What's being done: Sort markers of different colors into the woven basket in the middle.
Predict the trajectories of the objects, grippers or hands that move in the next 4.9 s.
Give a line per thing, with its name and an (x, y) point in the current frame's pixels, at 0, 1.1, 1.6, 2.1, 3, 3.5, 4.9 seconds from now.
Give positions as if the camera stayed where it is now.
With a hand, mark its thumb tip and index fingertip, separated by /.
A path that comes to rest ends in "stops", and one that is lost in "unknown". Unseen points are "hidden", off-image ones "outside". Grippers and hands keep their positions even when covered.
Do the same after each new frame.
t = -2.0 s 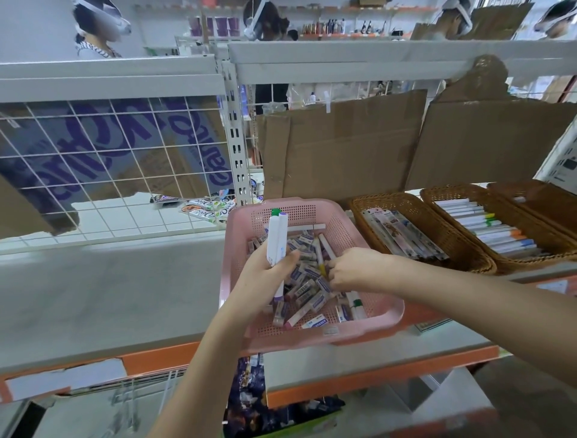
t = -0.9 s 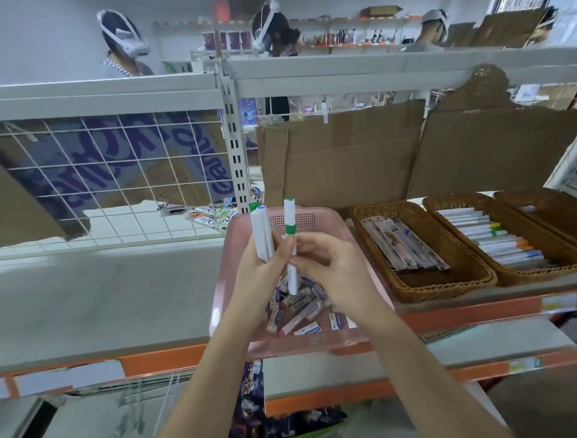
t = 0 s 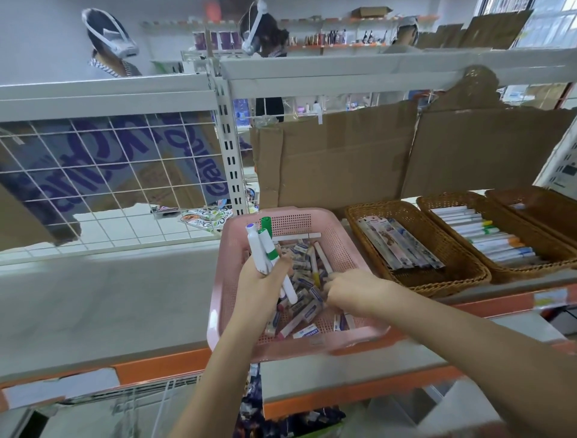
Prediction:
bunch of white markers with green and purple tips: (258, 249) (261, 245) (273, 249) (265, 246) (471, 210) (499, 202) (509, 251)
white marker with green band: (277, 264) (275, 259) (282, 259) (271, 249) (486, 213) (509, 203) (516, 246)
white marker with thin dark ring: (348, 316) (304, 262) (291, 262) (278, 251) (486, 213) (511, 204) (517, 256)
left hand: (281, 256)/(283, 271) (297, 248)/(300, 252) (303, 269)/(307, 244) (284, 255)/(278, 257) (485, 216)/(490, 223) (518, 204)/(507, 204) (509, 246)/(510, 239)
right hand: (337, 302)/(327, 299) (301, 258)/(291, 247) (290, 258)/(285, 244) (315, 283)/(312, 279) (507, 251)/(497, 249) (546, 242)/(536, 244) (551, 250)/(551, 261)

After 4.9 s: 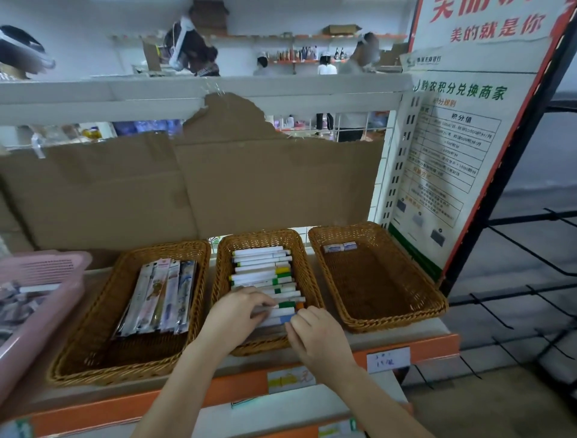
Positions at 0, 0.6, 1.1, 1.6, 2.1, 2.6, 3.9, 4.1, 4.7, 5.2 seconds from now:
white marker with blue ring: (38, 288) (38, 288) (38, 288) (38, 288) (38, 288) outside outside outside outside outside
left hand: (268, 307)/(277, 295) (227, 293)/(223, 292) outside outside outside outside outside outside outside outside
right hand: (288, 318)/(294, 331) (265, 284)/(270, 292) (46, 291)/(65, 292) outside (53, 282)/(63, 280) outside (8, 366)/(15, 360) outside/(2, 361) outside outside

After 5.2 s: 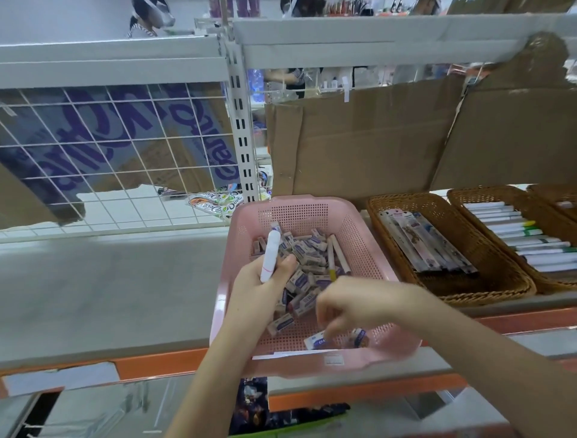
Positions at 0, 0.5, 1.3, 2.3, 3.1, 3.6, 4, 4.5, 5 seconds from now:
white marker with blue ring: (272, 253) (270, 256) (278, 249) (264, 239) (266, 244) (268, 242) (262, 241) (263, 238) (260, 234)
white marker with pink ring: (269, 262) (265, 262) (273, 264) (261, 263) (259, 269) (263, 268) (258, 266) stops
white marker with purple cap: (307, 352) (304, 350) (288, 258) (274, 253) (272, 264) (276, 263) (271, 261) stops
white marker with brown tip: (293, 357) (293, 357) (293, 357) (299, 332) (281, 280) (282, 268) (279, 259) (284, 255) hidden
white marker with yellow cap: (331, 260) (331, 260) (331, 260) (331, 260) (331, 260) (336, 267) (320, 257) (284, 256) (275, 242)
left hand: (291, 253)/(276, 286) (287, 254)/(277, 291) (312, 282)/(311, 260) (292, 257)/(276, 277) (291, 260)/(279, 284) (295, 263)/(285, 283) (295, 262)/(286, 275) (300, 265)/(292, 263) (281, 264)/(279, 276)
right hand: (321, 335)/(320, 327) (335, 346)/(332, 343) (282, 272)/(276, 251) (320, 318)/(318, 315) (331, 235)/(322, 227) (324, 262)/(317, 254) (314, 246)/(313, 242) (280, 256)/(279, 248) (319, 283)/(316, 276)

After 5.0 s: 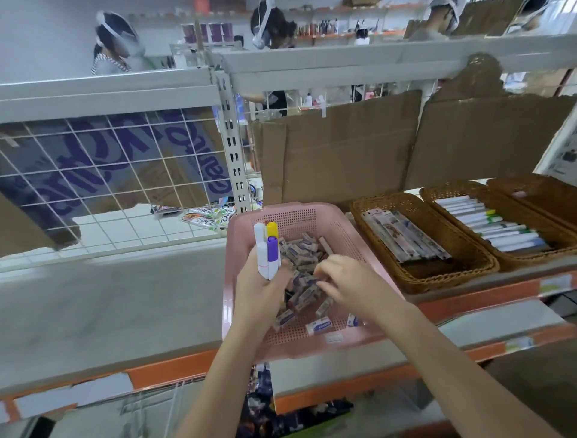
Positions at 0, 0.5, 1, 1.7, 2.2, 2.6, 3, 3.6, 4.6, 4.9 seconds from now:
white marker with blue ring: (260, 237) (308, 206) (471, 181) (508, 184) (504, 189) (480, 211) (487, 218) hidden hidden hidden
white marker with pink ring: (262, 259) (307, 229) (471, 203) (509, 199) (508, 203) (476, 217) (484, 220) hidden hidden hidden
white marker with purple cap: (272, 257) (318, 228) (481, 200) (517, 196) (512, 200) (480, 220) (492, 224) hidden hidden hidden
white marker with yellow cap: (273, 242) (328, 212) (507, 184) (531, 184) (525, 188) (492, 217) hidden hidden hidden hidden
left hand: (281, 262)/(279, 271) (324, 231)/(327, 242) (483, 201)/(495, 212) (520, 194)/(525, 199) (514, 199)/(516, 198) (484, 220)/(468, 208) (498, 224)/(477, 209) (497, 220)/(489, 217) (380, 221)/(369, 219) (309, 246)/(301, 251)
right hand: (315, 276)/(311, 271) (375, 259)/(372, 256) (508, 234)/(501, 234) (544, 228)/(537, 231) (550, 236)/(555, 248) (557, 235)/(557, 248) (556, 234)/(555, 246) (555, 235)/(555, 247) (429, 200)/(422, 206) (358, 226)/(356, 231)

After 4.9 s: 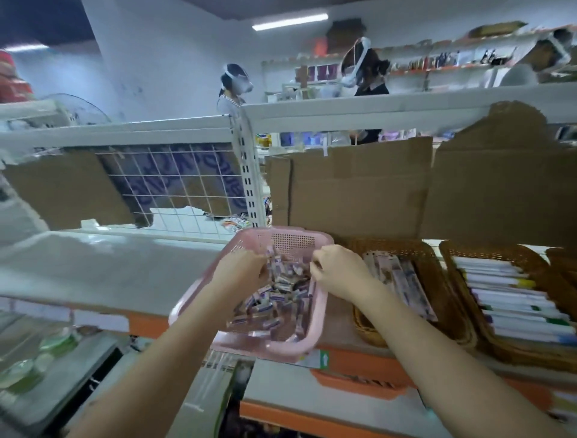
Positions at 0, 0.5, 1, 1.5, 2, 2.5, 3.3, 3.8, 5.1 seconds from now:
white marker with red-brown end: hidden hidden hidden hidden (235, 253) (220, 265) (204, 249) (196, 247) (195, 249)
left hand: (266, 264)/(263, 266) (254, 266)/(250, 268) (257, 271)/(248, 274) (258, 280)/(255, 278) (257, 270)/(255, 274) (249, 272)/(246, 276) (252, 268)/(251, 277) (239, 254)/(222, 272) (234, 259)/(215, 272)
right hand: (310, 257)/(315, 261) (289, 268)/(298, 276) (305, 266)/(310, 269) (301, 273)/(311, 268) (262, 266)/(264, 264) (247, 281)/(251, 274) (224, 255)/(233, 253) (243, 263)/(243, 260) (262, 276)/(263, 274)

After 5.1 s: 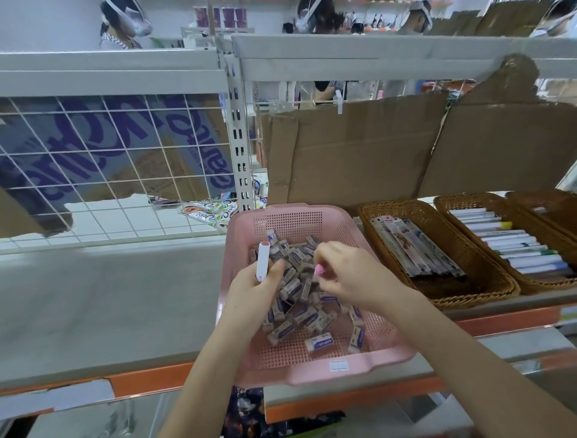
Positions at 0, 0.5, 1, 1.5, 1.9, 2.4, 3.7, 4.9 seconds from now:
white marker with red-brown end: (262, 262) (265, 240) (261, 249) (247, 242) (238, 251) (242, 242) (279, 273) (225, 257)
white marker with pink end: (318, 272) (313, 239) (272, 255) (252, 230) (243, 237) (247, 230) (289, 256) (226, 236)
white marker with blue ring: hidden hidden hidden hidden hidden (288, 233) (304, 258) (236, 254)
left hand: (279, 260)/(262, 283) (296, 231)/(275, 265) (288, 237)/(286, 270) (271, 234)/(253, 265) (255, 244)/(255, 254) (265, 234)/(249, 263) (313, 279)/(300, 288) (253, 249)/(238, 281)
right hand: (314, 271)/(319, 269) (350, 264)/(346, 262) (296, 295)/(295, 290) (306, 235)/(303, 243) (297, 240)/(299, 247) (301, 236)/(302, 238) (304, 246)/(303, 234) (294, 287)/(282, 274)

